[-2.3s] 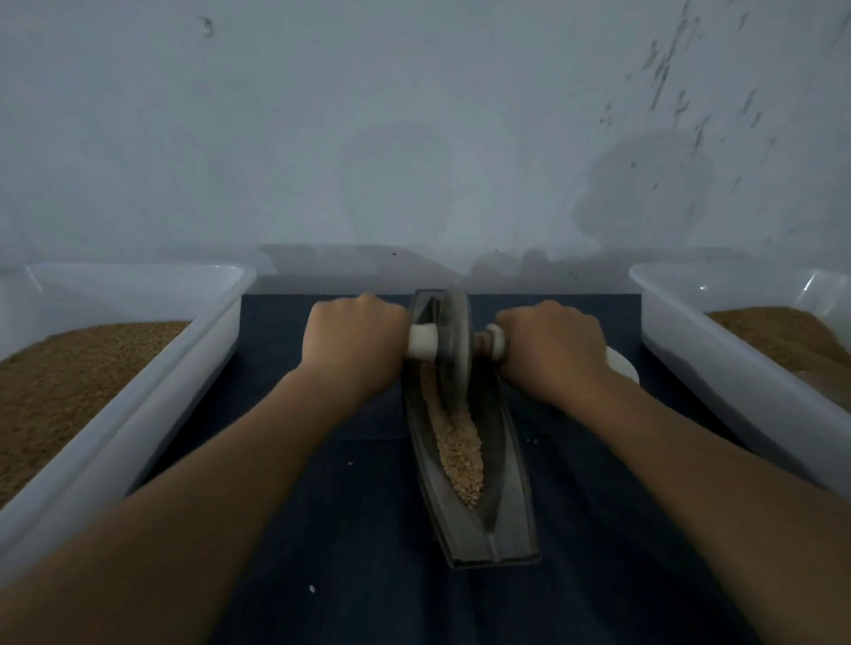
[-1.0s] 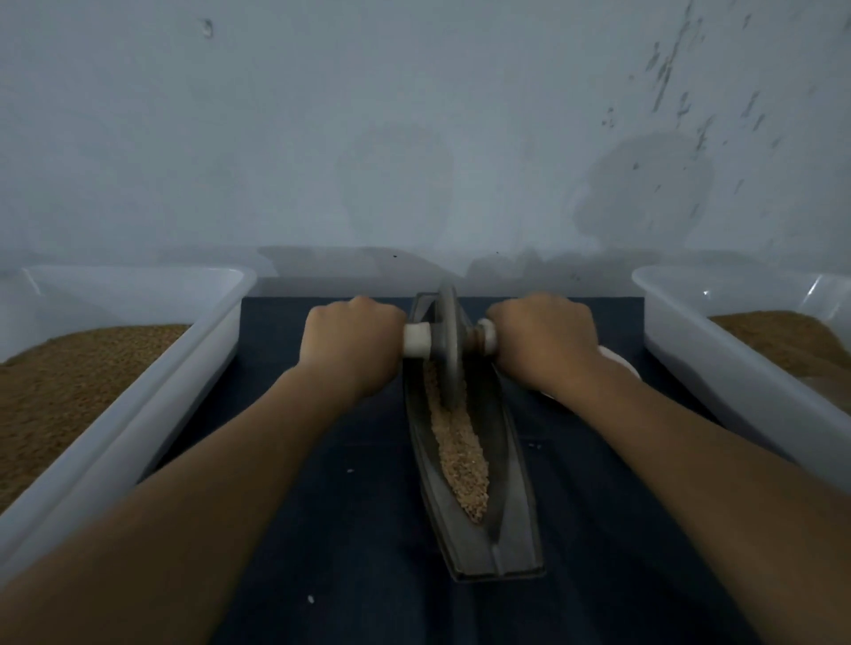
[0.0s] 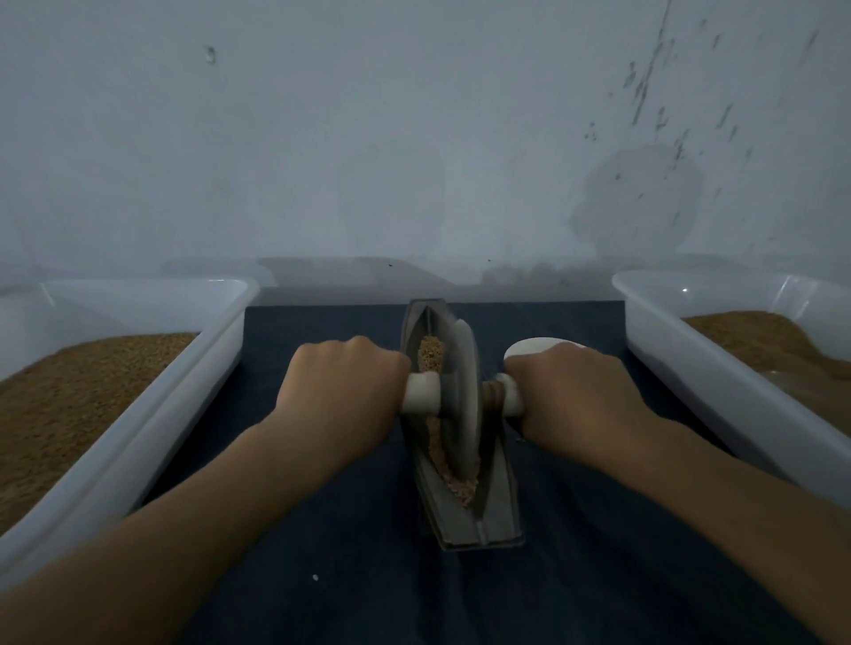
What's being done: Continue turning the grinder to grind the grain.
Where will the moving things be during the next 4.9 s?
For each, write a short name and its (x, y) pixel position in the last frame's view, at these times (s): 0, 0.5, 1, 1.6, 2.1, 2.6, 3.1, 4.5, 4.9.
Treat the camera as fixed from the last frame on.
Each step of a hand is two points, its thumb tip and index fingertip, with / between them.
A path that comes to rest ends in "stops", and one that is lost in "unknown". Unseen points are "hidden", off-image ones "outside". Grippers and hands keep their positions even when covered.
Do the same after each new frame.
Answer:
metal grinding wheel with wooden handles: (463, 395) (443, 368) (442, 338) (442, 336) (441, 356) (464, 399) (453, 395) (449, 385) (448, 376)
left hand: (377, 394)/(381, 384) (377, 371)/(376, 364) (381, 339)/(381, 336) (381, 339)/(381, 334) (378, 366)/(375, 361) (373, 409)/(375, 390) (370, 419)/(372, 396) (367, 405)/(367, 393) (376, 379)/(374, 376)
right hand: (521, 404)/(538, 398) (500, 370)/(502, 361) (488, 343)/(491, 340) (482, 343)/(491, 340) (494, 360)/(496, 353) (523, 403)/(533, 392) (528, 405)/(528, 391) (527, 394)/(523, 385) (510, 382)/(511, 370)

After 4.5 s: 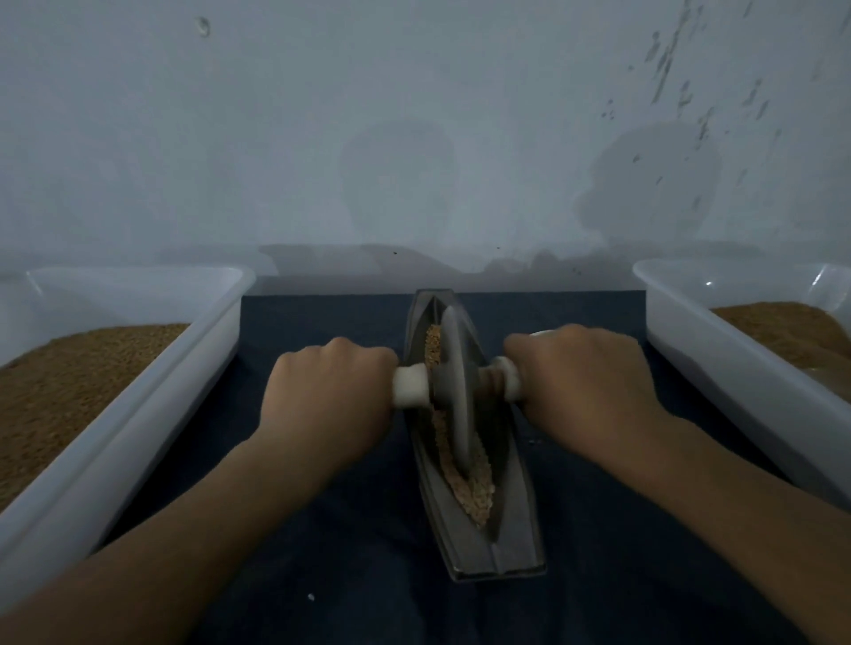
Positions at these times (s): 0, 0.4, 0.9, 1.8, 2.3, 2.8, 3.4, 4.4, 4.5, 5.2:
metal grinding wheel with wooden handles: (457, 383) (456, 372) (451, 336) (465, 398) (452, 371) (441, 340) (453, 336) (469, 392) (458, 361) (453, 335)
left hand: (369, 403)/(369, 391) (379, 375)/(377, 372) (384, 342)/(384, 338) (366, 422)/(368, 400) (376, 389)/(373, 377) (381, 347)/(380, 342) (382, 332)/(384, 328) (369, 405)/(371, 387) (382, 360)/(379, 351) (388, 336)/(386, 327)
right hand: (541, 392)/(539, 384) (523, 379)/(526, 367) (500, 338)/(502, 337) (550, 409)/(545, 393) (518, 377)/(526, 373) (494, 333)/(493, 330) (497, 336)/(504, 332) (547, 402)/(557, 388) (518, 363)/(523, 354) (506, 337)/(508, 336)

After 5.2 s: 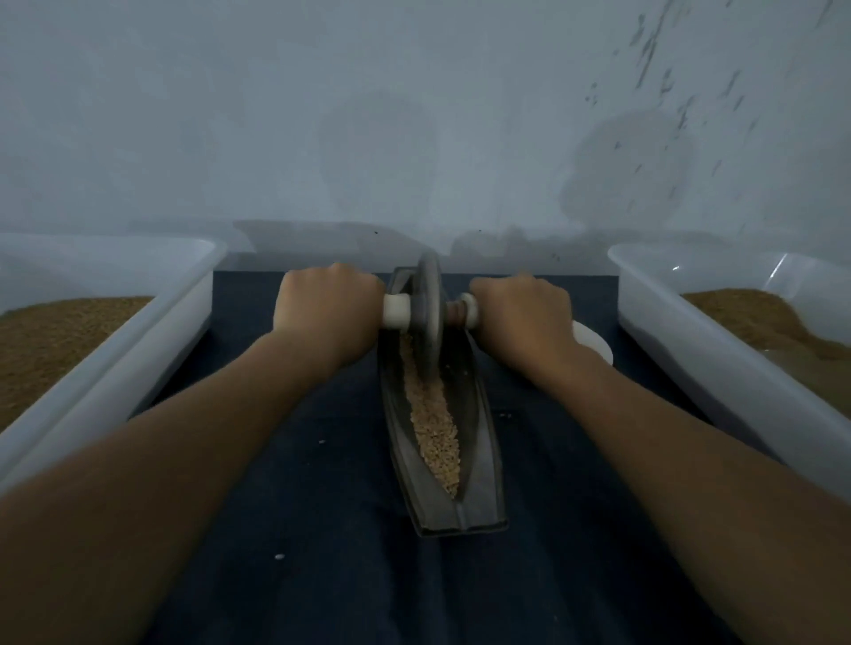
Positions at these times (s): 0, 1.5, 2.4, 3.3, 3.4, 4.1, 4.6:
metal grinding wheel with wooden handles: (429, 313) (432, 352) (438, 346) (429, 320) (432, 362) (451, 370) (433, 338)
left hand: (365, 312)/(363, 304) (350, 368)/(348, 354) (359, 347)/(355, 338) (361, 327)/(360, 320) (352, 380)/(347, 365) (347, 375)/(352, 350) (363, 339)/(359, 330)
right hand: (482, 316)/(484, 315) (509, 361)/(511, 350) (502, 352)/(506, 345) (486, 334)/(493, 326) (510, 367)/(515, 354) (515, 386)/(533, 374) (490, 345)/(506, 340)

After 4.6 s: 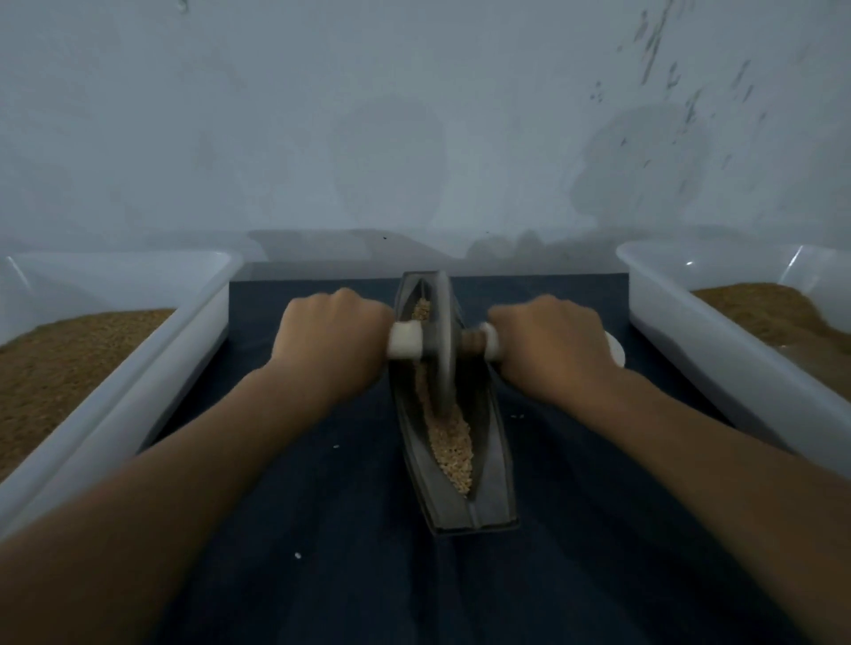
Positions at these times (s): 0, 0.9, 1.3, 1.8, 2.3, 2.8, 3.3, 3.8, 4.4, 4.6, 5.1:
metal grinding wheel with wooden handles: (444, 342) (443, 369) (452, 352) (438, 314) (436, 326) (462, 367) (451, 368) (440, 345) (436, 334) (451, 379) (448, 349)
left hand: (375, 345)/(371, 335) (362, 377)/(356, 367) (368, 365)/(366, 353) (371, 310)/(371, 307) (371, 330)/(370, 326) (364, 364)/(369, 357) (358, 380)/(359, 361) (365, 352)/(360, 345) (362, 339)/(360, 336) (351, 394)/(353, 371) (368, 358)/(365, 349)
right hand: (501, 347)/(516, 342) (516, 368)/(519, 350) (514, 365)/(528, 360) (484, 311)/(494, 313) (491, 325)/(498, 323) (525, 382)/(543, 377) (528, 374)/(542, 368) (506, 349)/(518, 344) (500, 331)/(507, 330) (539, 387)/(551, 370) (518, 362)/(531, 358)

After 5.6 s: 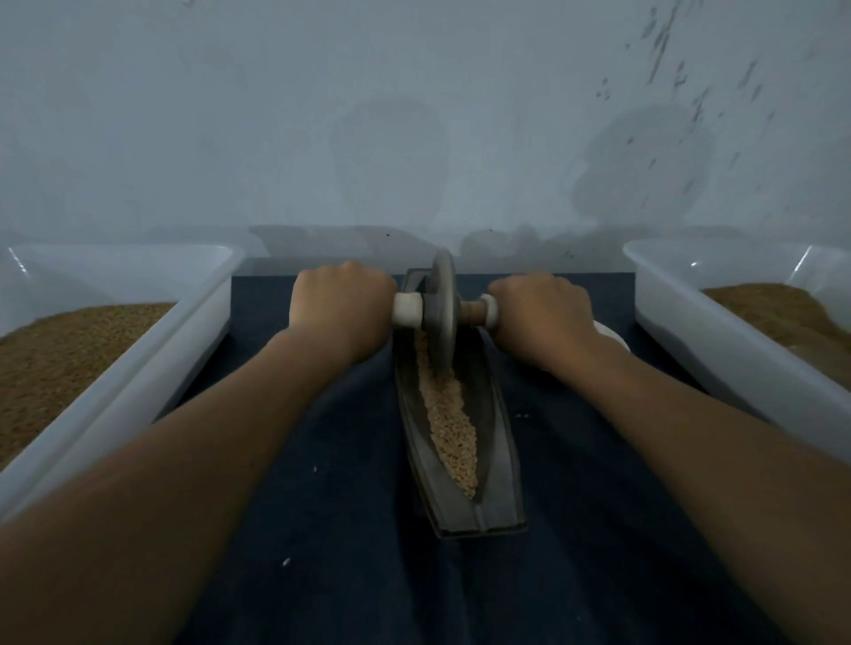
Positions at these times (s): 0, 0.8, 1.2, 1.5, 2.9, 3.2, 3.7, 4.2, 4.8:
metal grinding wheel with wooden handles: (444, 311) (445, 349) (443, 311) (456, 364) (466, 384) (441, 312) (440, 324) (457, 366) (460, 378)
left hand: (380, 307)/(376, 302) (374, 354)/(369, 346) (375, 312)/(371, 308) (364, 376)/(363, 357) (352, 400)/(358, 372) (373, 310)/(376, 304) (373, 326)/(370, 321) (371, 374)/(367, 367) (366, 391)/(365, 372)
right hand: (490, 318)/(500, 315) (517, 356)/(531, 351) (490, 316)/(500, 313) (530, 373)/(549, 364) (541, 390)/(559, 383) (492, 312)/(497, 311) (500, 324)/(505, 322) (532, 378)/(544, 369) (538, 388)/(553, 368)

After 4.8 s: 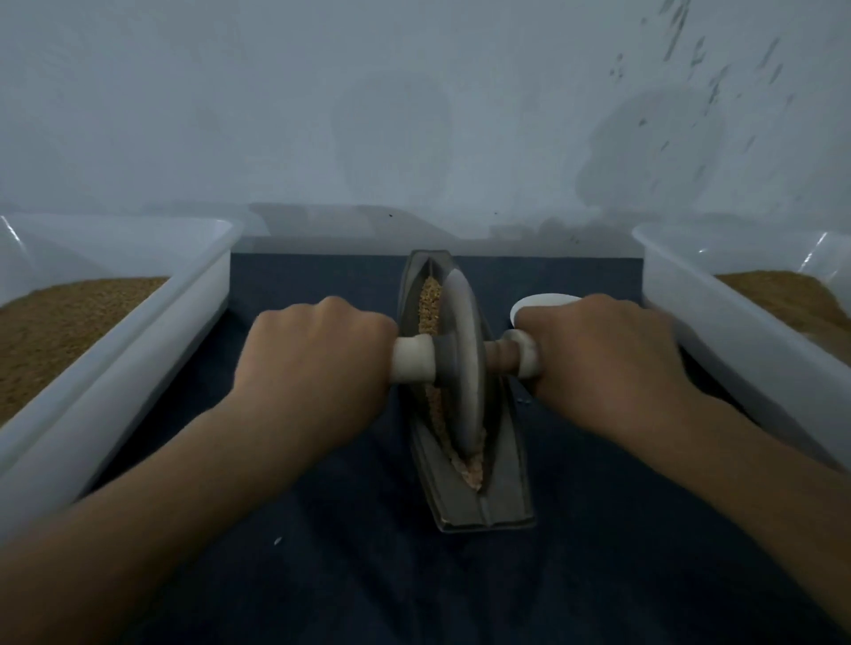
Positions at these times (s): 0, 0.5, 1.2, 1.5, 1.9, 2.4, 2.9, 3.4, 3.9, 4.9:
metal grinding wheel with wooden handles: (463, 358) (469, 366) (466, 373) (445, 297) (466, 370) (458, 368) (450, 305) (441, 296) (457, 356) (453, 321)
left hand: (366, 369)/(366, 349) (356, 380)/(362, 352) (355, 384)/(360, 358) (373, 294)/(374, 289) (363, 374)/(362, 358) (362, 384)/(356, 369) (377, 309)/(377, 299) (374, 296)/(372, 292) (366, 358)/(363, 344) (377, 326)/(375, 316)
right hand: (541, 370)/(558, 349) (543, 371)/(560, 363) (553, 386)/(570, 371) (507, 300)/(517, 301) (549, 374)/(566, 360) (547, 371)/(564, 353) (518, 317)/(528, 315) (511, 295)/(514, 297) (542, 352)/(556, 351) (523, 335)/(532, 330)

